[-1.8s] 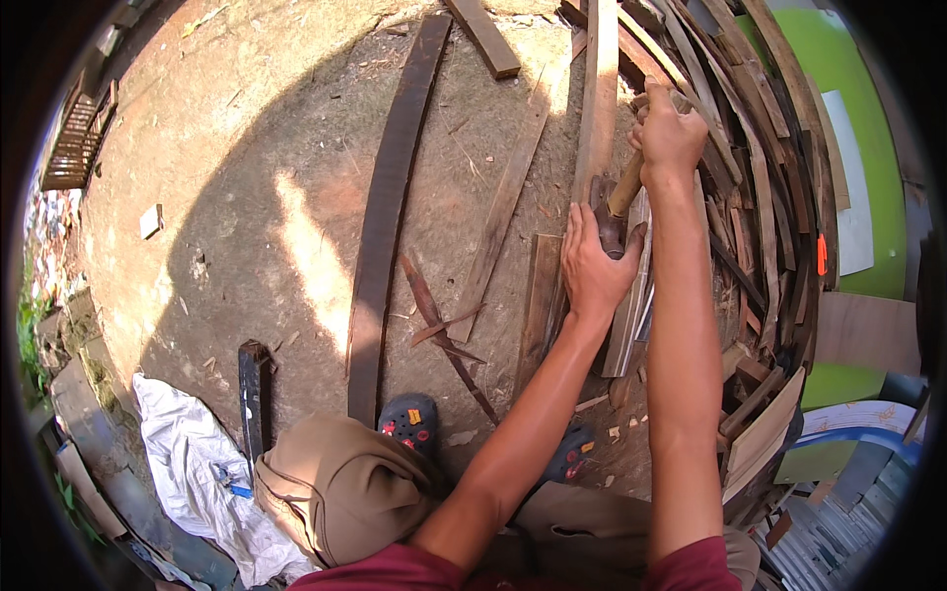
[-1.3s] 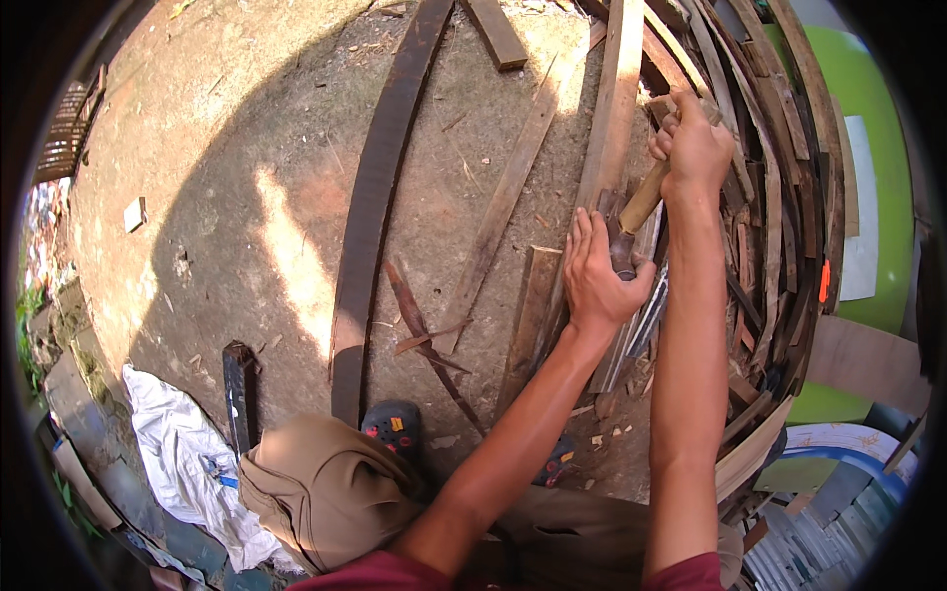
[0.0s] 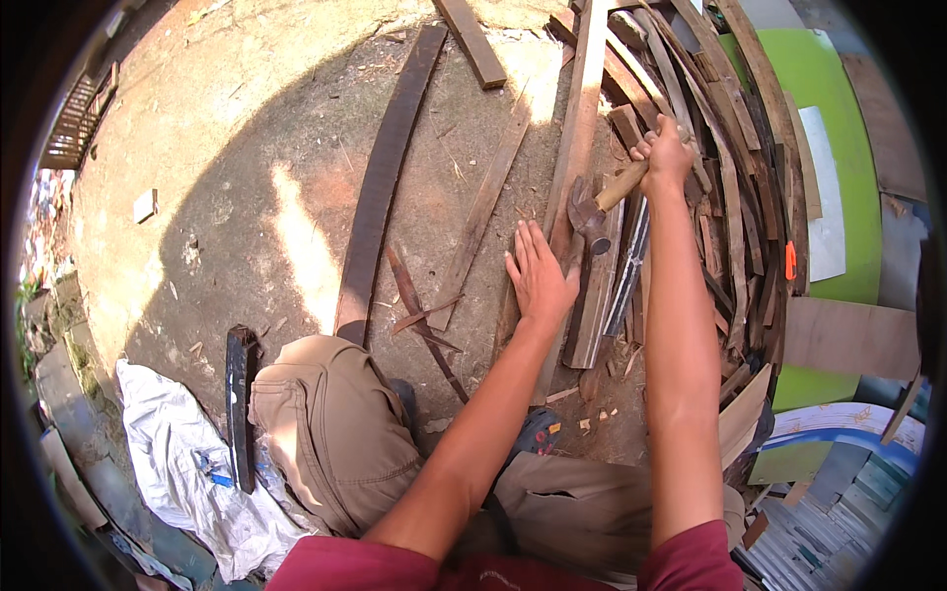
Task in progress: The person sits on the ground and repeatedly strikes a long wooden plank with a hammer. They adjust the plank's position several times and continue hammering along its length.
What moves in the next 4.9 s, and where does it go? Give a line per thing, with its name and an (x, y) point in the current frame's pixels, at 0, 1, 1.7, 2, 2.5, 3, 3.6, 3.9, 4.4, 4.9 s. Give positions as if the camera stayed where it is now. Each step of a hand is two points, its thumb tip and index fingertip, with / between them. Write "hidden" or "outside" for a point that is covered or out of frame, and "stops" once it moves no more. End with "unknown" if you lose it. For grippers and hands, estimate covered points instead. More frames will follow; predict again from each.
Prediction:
claw hammer with wooden handle: (621, 188) (635, 298) (551, 240) (580, 231) (550, 239) (576, 235) (631, 257) (627, 242) (627, 218) (592, 204)
long light wooden plank: (577, 140) (574, 174) (578, 164) (578, 159) (580, 165) stops
left hand: (581, 265)/(541, 221) (549, 279)/(522, 237) (555, 277)/(525, 237) (553, 277)/(523, 239) (557, 276)/(527, 239) (555, 277)/(529, 241) (556, 282)/(528, 240) (559, 278)/(531, 239) (546, 262)/(527, 240) (548, 261)/(533, 240)
right hand: (661, 118)/(661, 130) (650, 321)/(645, 301) (584, 276)/(588, 247) (585, 265)/(598, 235) (571, 273)/(583, 241) (581, 270)/(595, 245) (641, 276)/(627, 252) (635, 242)/(630, 235) (635, 139)/(631, 171) (608, 121)/(605, 157)

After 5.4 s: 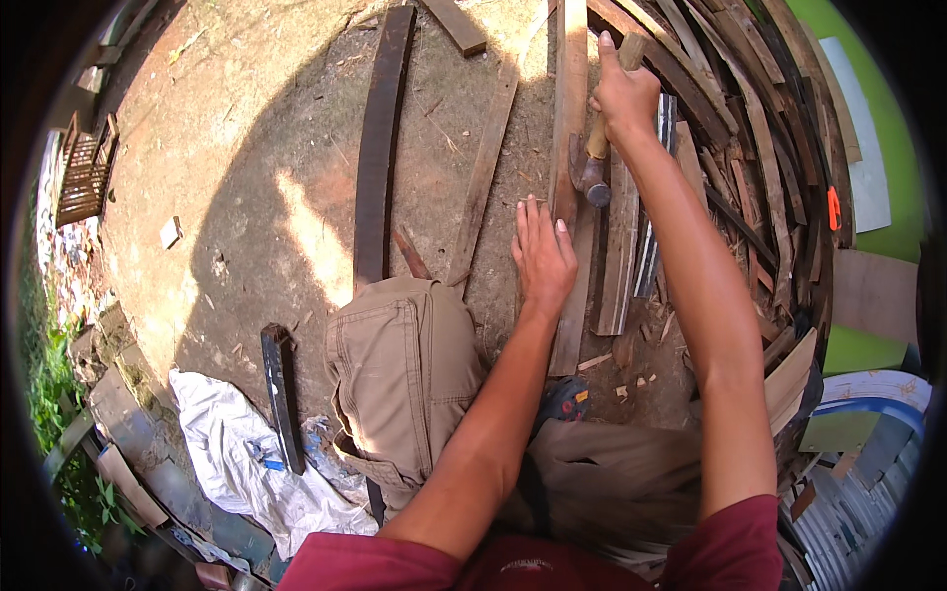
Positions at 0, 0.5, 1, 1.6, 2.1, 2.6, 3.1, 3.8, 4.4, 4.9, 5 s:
claw hammer with wooden handle: (599, 136) (592, 156) (610, 231) (633, 243) (640, 260) (613, 260) (616, 295) (617, 275) (610, 278) stops
long light wooden plank: (565, 118) (563, 116) (564, 123) (568, 168) (568, 168) (568, 168) (568, 141) (552, 113) (551, 114) (573, 130) (568, 129)
right hand: (597, 41)/(603, 82) (602, 70)/(597, 90) (669, 197)/(658, 226) (692, 180)/(689, 220) (692, 181)/(698, 223) (632, 217)/(627, 229) (644, 281)/(632, 296) (635, 251)/(626, 268) (626, 256)/(616, 273) (636, 265)/(620, 280) (637, 264)/(621, 278)

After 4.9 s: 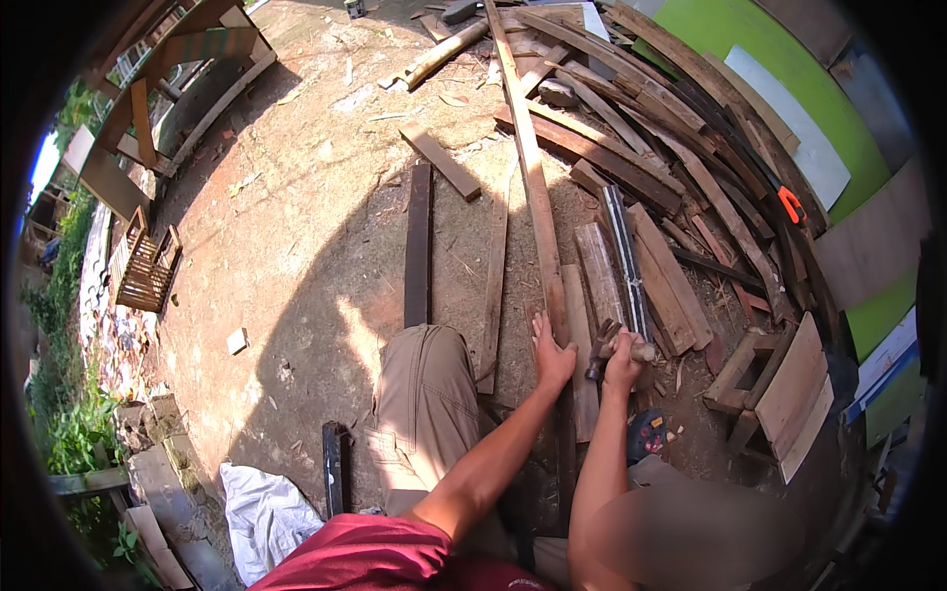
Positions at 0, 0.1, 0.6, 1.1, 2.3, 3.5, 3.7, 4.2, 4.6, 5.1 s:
claw hammer with wooden handle: (611, 349) (609, 348) (609, 343) (614, 344) (607, 322) (579, 310) (581, 288) (547, 255) stops
long light wooden plank: (545, 236) (540, 236) (538, 233) (541, 278) (559, 280) (562, 293) (560, 299) (534, 280) (524, 282) (528, 289)
left hand: (572, 340)/(538, 309) (571, 331)/(533, 304) (556, 286)/(528, 263) (562, 338)/(518, 319) (564, 278)/(522, 252) (559, 329)/(522, 302) (564, 324)/(527, 298) stops
right hand: (625, 328)/(616, 344) (626, 327)/(616, 343) (616, 321)/(612, 337) (632, 311)/(629, 326) (605, 284)/(604, 299) (584, 252)/(579, 273) (587, 207)/(583, 237) (512, 196)/(524, 210) (512, 197)/(518, 209) (506, 197)/(515, 206)

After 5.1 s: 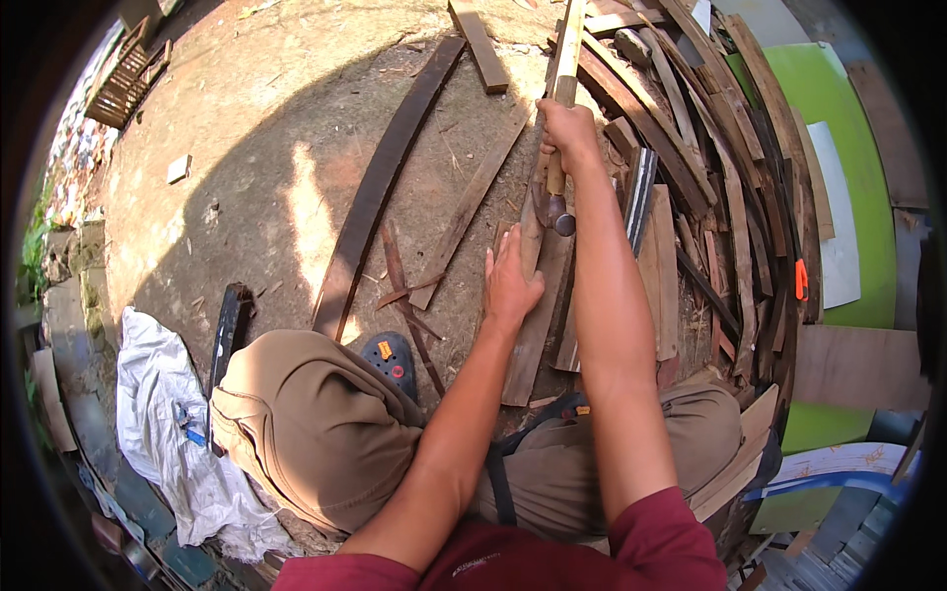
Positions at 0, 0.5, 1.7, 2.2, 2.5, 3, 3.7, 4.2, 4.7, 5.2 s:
claw hammer with wooden handle: (555, 174) (553, 169) (633, 256) (605, 268) (602, 264) (618, 276) (605, 279) (570, 272) (577, 190) (562, 161)
long light wooden plank: (534, 199) (535, 201) (560, 248) (560, 248) (560, 248) (560, 248) (560, 248) (553, 248) (543, 218) hidden
left hand: (537, 274)/(513, 223) (537, 271)/(512, 224) (575, 214)/(581, 229) (546, 208)/(548, 224) (578, 227)/(560, 243) (573, 260)/(565, 261) (501, 203)/(512, 218) (532, 244)/(510, 234) (521, 245)/(512, 239) unknown
right hand: (541, 101)/(547, 115) (568, 94)/(561, 110) (677, 197)/(679, 229) (611, 205)/(618, 225) (617, 202)/(622, 222) (660, 213)/(663, 239) (605, 214)/(617, 233) (572, 219)/(569, 237) (572, 137)/(579, 157) (553, 108)/(555, 119)

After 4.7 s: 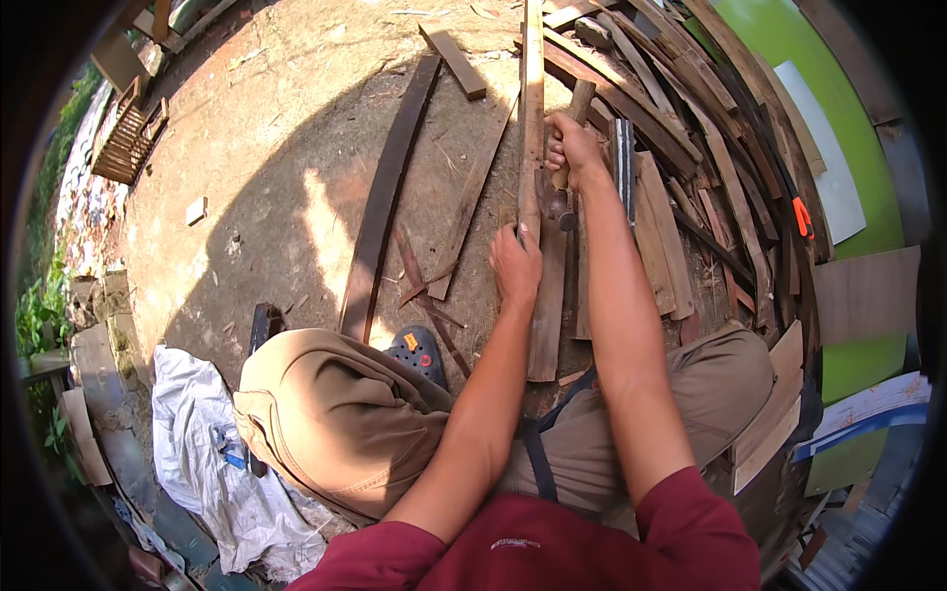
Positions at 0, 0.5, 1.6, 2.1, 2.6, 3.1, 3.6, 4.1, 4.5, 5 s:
claw hammer with wooden handle: (562, 165) (546, 145) (555, 162) (589, 192) (554, 151) (550, 142) (561, 144) (589, 216) (616, 219) (610, 245)
long light wooden plank: (528, 185) hidden (515, 186) (519, 186) (524, 181) (528, 181) (528, 178) (525, 180) (529, 165) (529, 165)
right hand: (547, 119)/(557, 136) (528, 99)/(532, 109) (553, 109)/(559, 123) (588, 129)/(594, 153) (540, 96)/(546, 110) (543, 92)/(541, 107) (558, 107)/(554, 116) (600, 170)/(609, 195) (651, 173)/(655, 199) (622, 174)/(633, 201)

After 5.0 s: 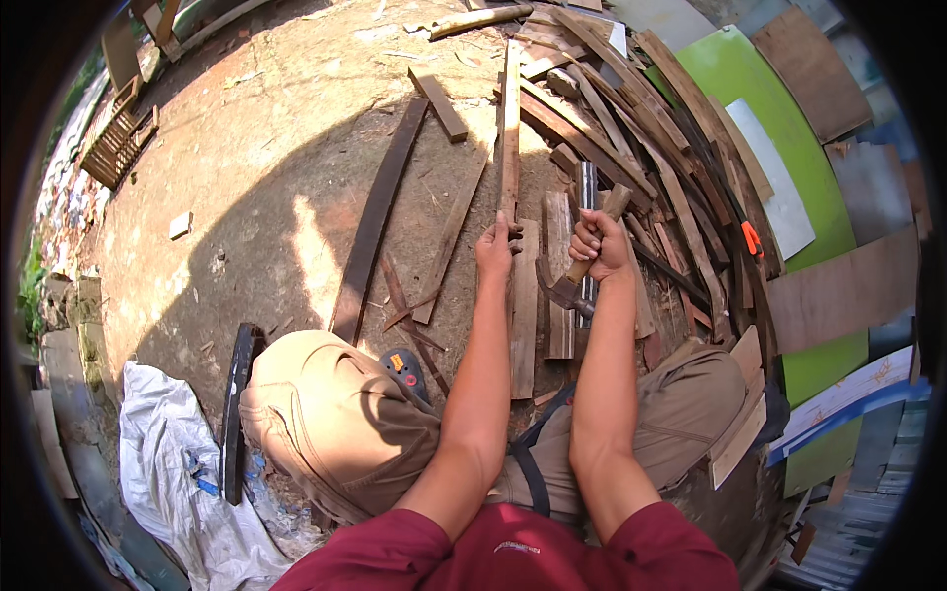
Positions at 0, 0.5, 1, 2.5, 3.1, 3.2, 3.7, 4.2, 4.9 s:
claw hammer with wooden handle: (579, 267) (538, 204) (530, 177) (524, 179) (515, 179) (521, 179) (527, 177) (519, 173) (513, 176)
long light wooden plank: (509, 195) (505, 199) (502, 197) (504, 204) (503, 210) (509, 213) (504, 216) (515, 216) (504, 219)
left hand: (498, 217)/(513, 226) (513, 257)/(492, 249) (523, 275)/(495, 251) (521, 275)/(494, 251) (515, 273)/(489, 250) (515, 273)/(490, 249) (516, 271)/(488, 249) (520, 269)/(493, 249) (510, 274)/(487, 249)
right hand: (589, 206)/(598, 228) (557, 143)/(550, 168) (548, 126)/(540, 149) (530, 124)/(525, 145) (569, 145)/(543, 160) (574, 149)/(548, 162) (575, 128)/(559, 153) (560, 130)/(538, 151) (564, 134)/(553, 153)

